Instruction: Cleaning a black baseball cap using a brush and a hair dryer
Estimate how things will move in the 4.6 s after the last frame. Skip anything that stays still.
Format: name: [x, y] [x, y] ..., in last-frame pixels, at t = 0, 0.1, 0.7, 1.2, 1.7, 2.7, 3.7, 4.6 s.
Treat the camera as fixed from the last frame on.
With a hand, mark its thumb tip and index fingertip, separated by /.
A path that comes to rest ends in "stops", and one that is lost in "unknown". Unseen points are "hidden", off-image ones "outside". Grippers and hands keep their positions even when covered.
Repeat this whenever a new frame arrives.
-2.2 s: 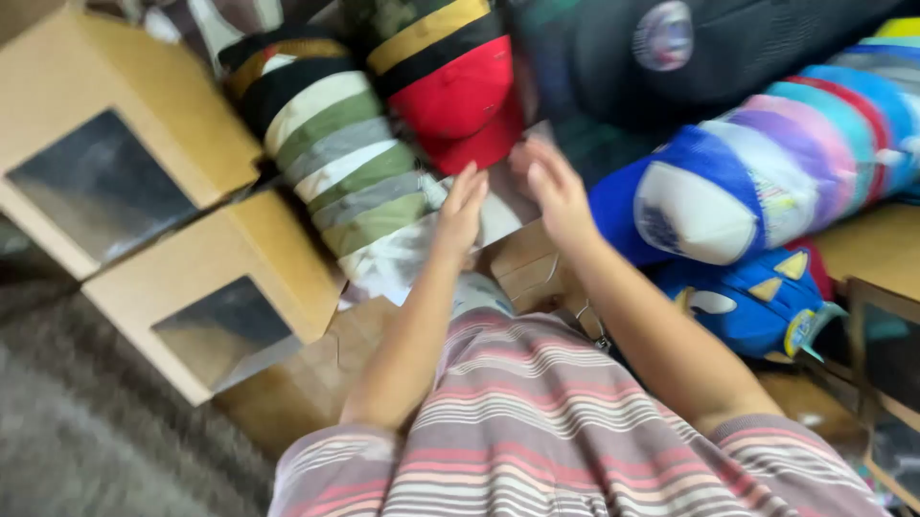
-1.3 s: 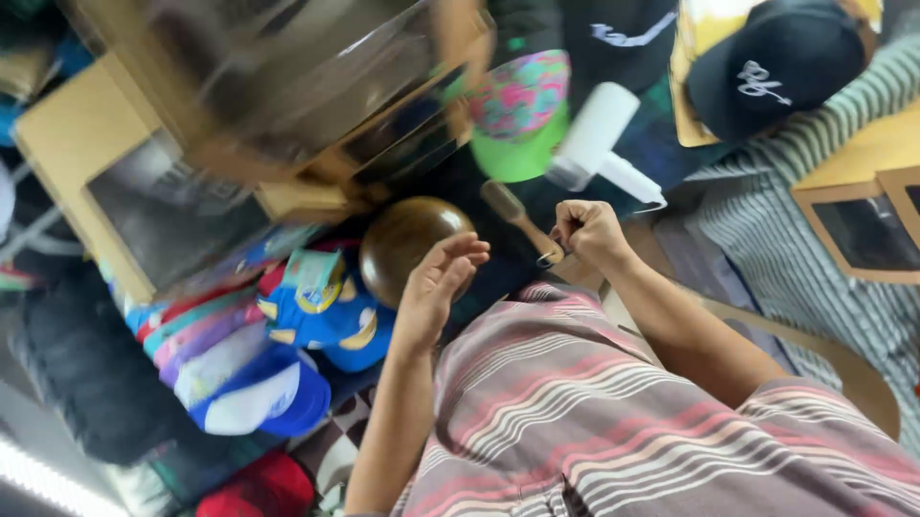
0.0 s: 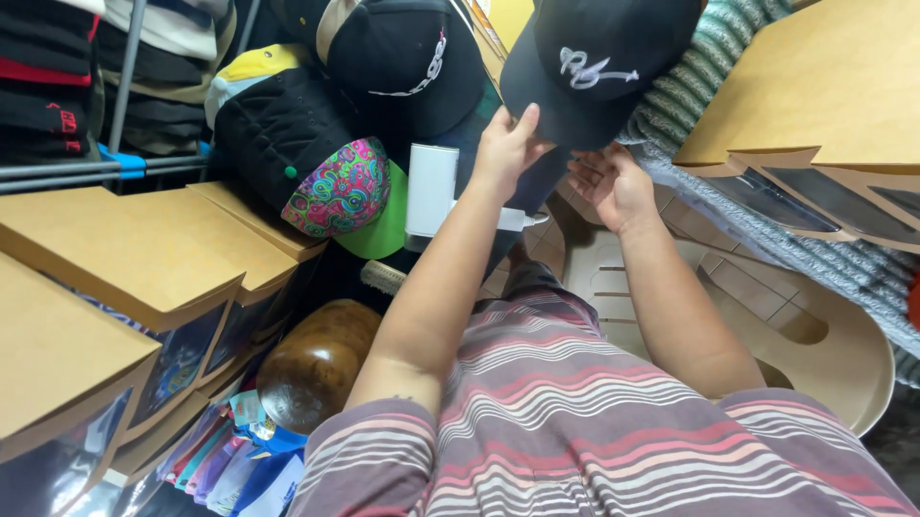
black baseball cap with white signature logo: [597, 60] [589, 87] [409, 295] [284, 425] [306, 396] [276, 414] [271, 411] [294, 396]
left hand: [537, 100]/[534, 104] [522, 134]/[521, 124] [377, 289]/[367, 280] [276, 453]/[279, 441] [331, 431]/[338, 410] [356, 410]/[365, 403] [266, 402]/[254, 388] [256, 399]/[262, 358]
right hand: [604, 149]/[602, 146] [602, 144]/[600, 141] [488, 169]/[480, 171] [301, 313]/[288, 302] [269, 305]/[263, 298] [249, 336]/[246, 322] [284, 327]/[270, 306] [322, 319]/[307, 303]

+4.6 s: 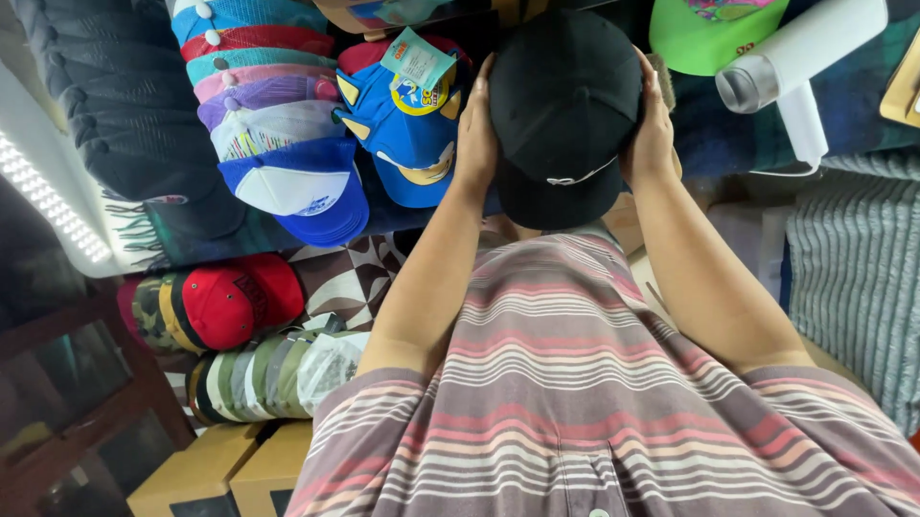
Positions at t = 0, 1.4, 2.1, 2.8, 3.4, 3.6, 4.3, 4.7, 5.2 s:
wooden brush: [663, 83] [650, 106] [621, 65] [700, 27] [609, 18] [646, 61] [653, 122] [644, 83] [644, 181]
left hand: [474, 83]/[486, 55] [491, 117]/[475, 84] [491, 120]/[472, 92] [501, 117]/[477, 99] [517, 122]/[480, 103] [515, 122]/[482, 98] [521, 122]/[482, 96] [529, 121]/[483, 95] [492, 156]/[475, 123]
right hand: [653, 76]/[634, 47] [651, 145]/[670, 102] [656, 94]/[644, 65] [728, 63]/[721, 39] [652, 39]/[627, 9] [679, 86]/[665, 63] [670, 168]/[670, 137] [652, 102]/[652, 79] [644, 233]/[659, 197]

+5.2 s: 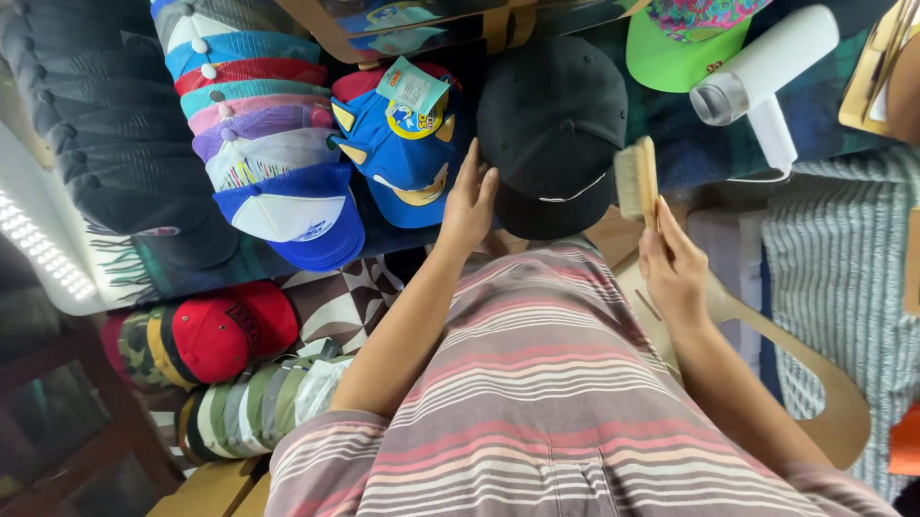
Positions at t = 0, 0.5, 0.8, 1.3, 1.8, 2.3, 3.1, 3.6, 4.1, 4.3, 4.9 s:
black baseball cap with white signature logo: [552, 135] [552, 138] [546, 153] [554, 154] [548, 145] [554, 124] [544, 136] [539, 136] [543, 136] stops
wooden brush: [641, 187] [570, 61] [503, 129] [494, 97] [486, 69] [620, 32] [617, 58] [604, 36] [648, 75] [622, 102] [643, 127]
left hand: [494, 170]/[474, 139] [510, 201]/[498, 176] [506, 201]/[497, 183] [517, 215]/[510, 206] [510, 219]/[505, 210] [512, 214]/[507, 208] [524, 195]/[504, 175] [523, 196]/[499, 174] [526, 193]/[514, 186] stops
right hand: [645, 236]/[657, 201] [610, 86]/[599, 50] [539, 145]/[526, 124] [467, 177]/[483, 168] [508, 68]/[505, 51] [640, 37]/[647, 30] [657, 86]/[641, 67] [642, 51]/[618, 35] [679, 126]/[676, 84] [640, 137]/[638, 106] [663, 181]/[657, 138]

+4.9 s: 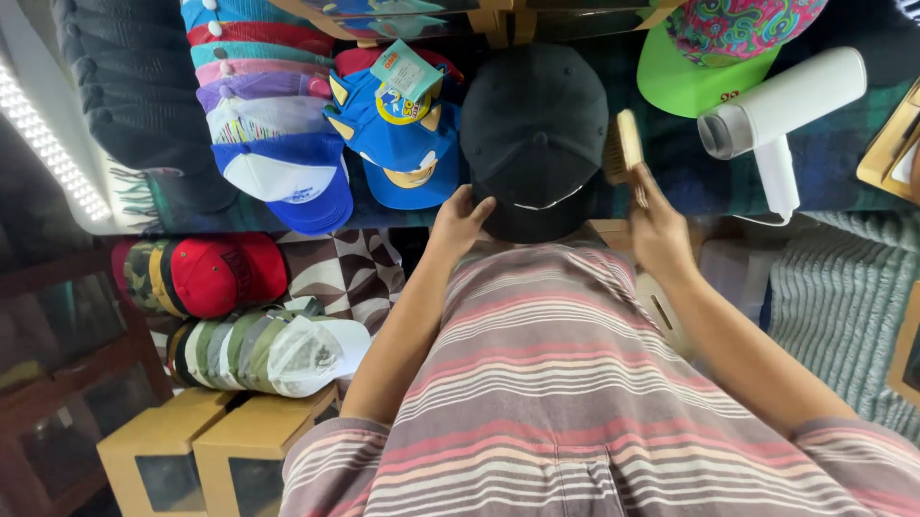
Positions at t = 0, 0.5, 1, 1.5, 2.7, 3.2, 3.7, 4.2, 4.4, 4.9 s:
wooden brush: [627, 152] [452, 100] [634, 163] [599, 110] [595, 261] [564, 240] [454, 181] [577, 274] [507, 242] [598, 196]
left hand: [495, 199]/[490, 191] [493, 204]/[479, 201] [494, 204]/[487, 187] [490, 205]/[488, 195] [497, 205]/[493, 188] [500, 204]/[497, 186] [444, 189]/[498, 186] [454, 187]/[493, 190] [485, 188]/[502, 191] [503, 199]/[507, 190]
right hand: [638, 210]/[638, 165] [481, 140]/[458, 107] [638, 219]/[641, 185] [617, 171]/[619, 135] [592, 308]/[602, 279] [561, 296]/[562, 269] [486, 221]/[457, 197] [601, 317]/[583, 298] [536, 276]/[517, 262] [578, 240]/[597, 214]

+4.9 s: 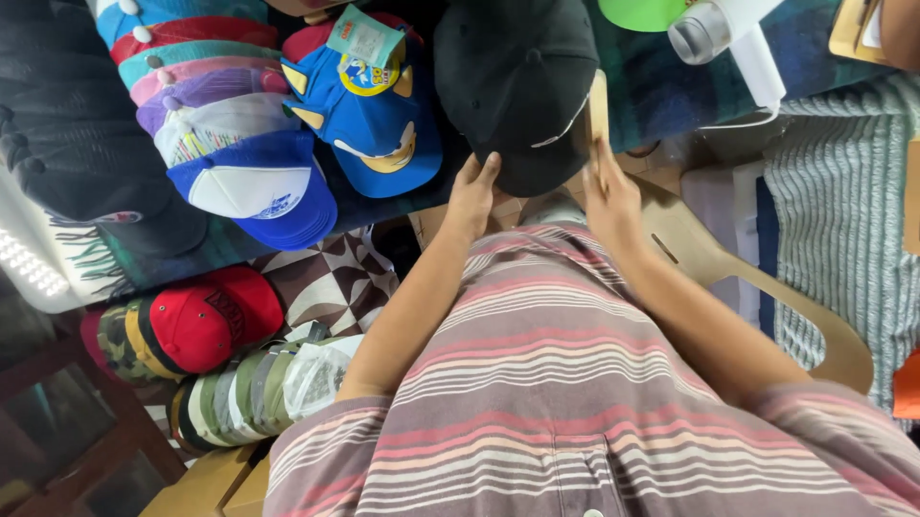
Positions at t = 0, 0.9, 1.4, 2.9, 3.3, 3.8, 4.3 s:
black baseball cap with white signature logo: [517, 89] [525, 86] [519, 81] [519, 120] [520, 78] [520, 77] [502, 86]
wooden brush: [597, 118] [519, 171] [545, 114] [426, 108] outside [644, 128] outside
left hand: [496, 152]/[495, 144] [463, 149]/[478, 143] [486, 160]/[481, 146] [488, 159]/[482, 153] [483, 161]/[479, 152] [490, 162]/[485, 156] [494, 153]/[486, 152]
right hand: [586, 172]/[600, 137] [560, 194]/[540, 184] [591, 148]/[579, 145] [467, 102]/[467, 89] outside [677, 163]/[671, 135] outside

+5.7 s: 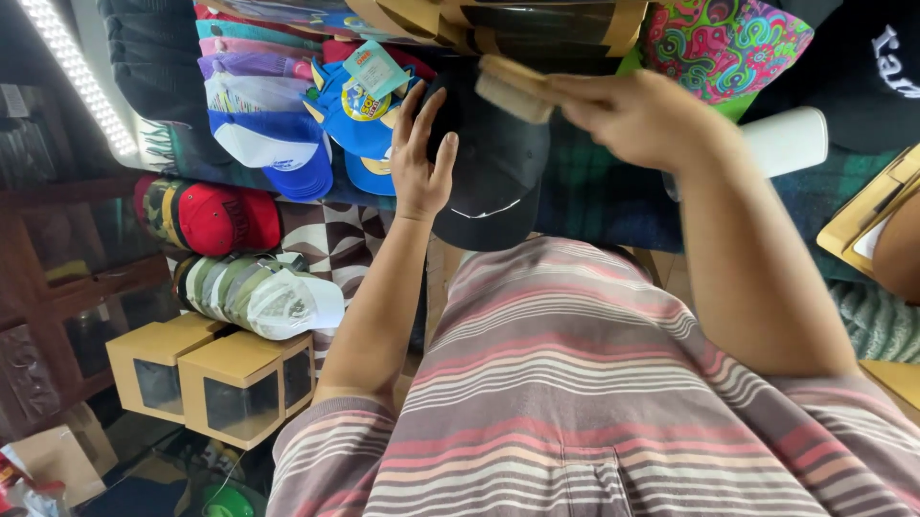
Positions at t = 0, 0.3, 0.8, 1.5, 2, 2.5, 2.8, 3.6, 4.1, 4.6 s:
black baseball cap with white signature logo: [489, 161] [489, 161] [490, 162] [492, 166] [470, 186] [470, 191] stops
wooden brush: [520, 89] [492, 63] [583, 117] [596, 128] [562, 143] [474, 270] [493, 255] [552, 208] [540, 194] [541, 266]
left hand: [450, 131]/[440, 94] [450, 135]/[441, 97] [499, 96]/[497, 64] [507, 73]/[511, 67] [493, 173]/[518, 133] [497, 165]/[518, 127] [494, 164]/[515, 121] [493, 159]/[511, 119] stops
right hand: [568, 109]/[539, 89] [519, 61]/[499, 49] [619, 138]/[605, 117] [619, 168]/[612, 136] [561, 163]/[574, 131] [443, 311]/[473, 287] [549, 205]/[554, 193] [526, 235]/[553, 213] [504, 237]/[531, 212] [502, 290]/[533, 279]

